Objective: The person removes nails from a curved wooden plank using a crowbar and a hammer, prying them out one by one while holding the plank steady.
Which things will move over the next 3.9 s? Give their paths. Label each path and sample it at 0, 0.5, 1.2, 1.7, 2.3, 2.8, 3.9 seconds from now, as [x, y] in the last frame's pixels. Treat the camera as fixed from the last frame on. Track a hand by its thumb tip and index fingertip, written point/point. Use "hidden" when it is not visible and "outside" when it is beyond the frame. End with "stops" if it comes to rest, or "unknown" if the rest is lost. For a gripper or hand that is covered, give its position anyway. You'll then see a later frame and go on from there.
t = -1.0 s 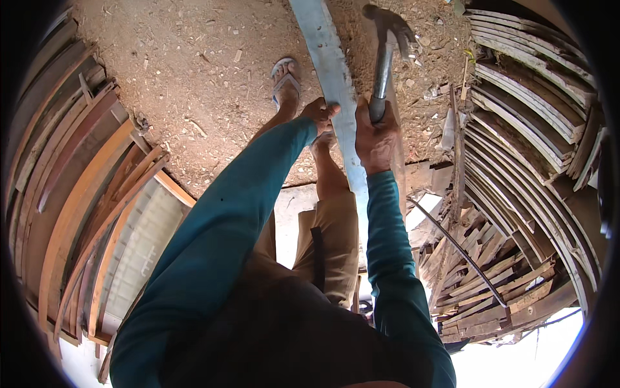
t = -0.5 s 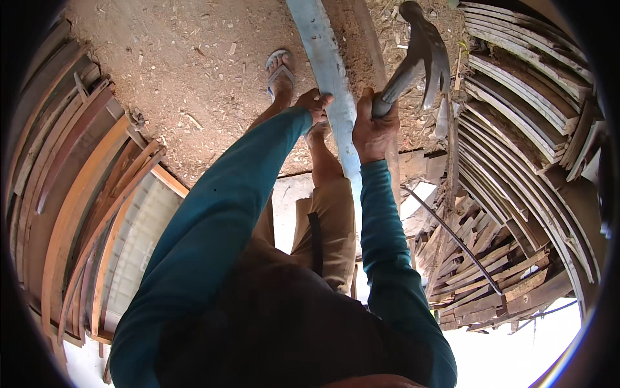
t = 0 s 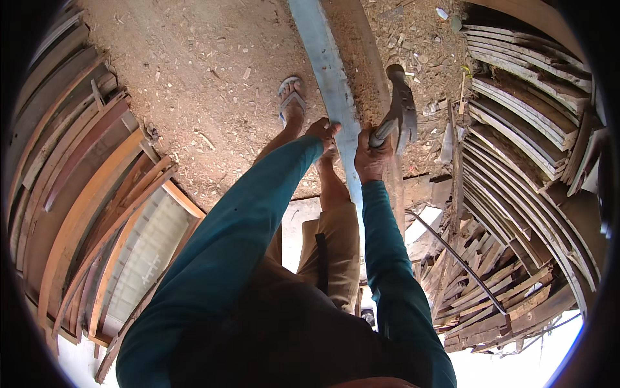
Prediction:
metal claw hammer: [390, 118] [373, 155] [374, 144] [351, 106] hidden hidden outside
left hand: [339, 128]/[334, 125] [226, 121]/[223, 122] [195, 52]/[200, 54] [144, 20]/[149, 24] outside outside outside
right hand: [366, 128]/[372, 129] [365, 170]/[374, 172] [362, 161]/[368, 174] [343, 125]/[353, 130] outside outside outside

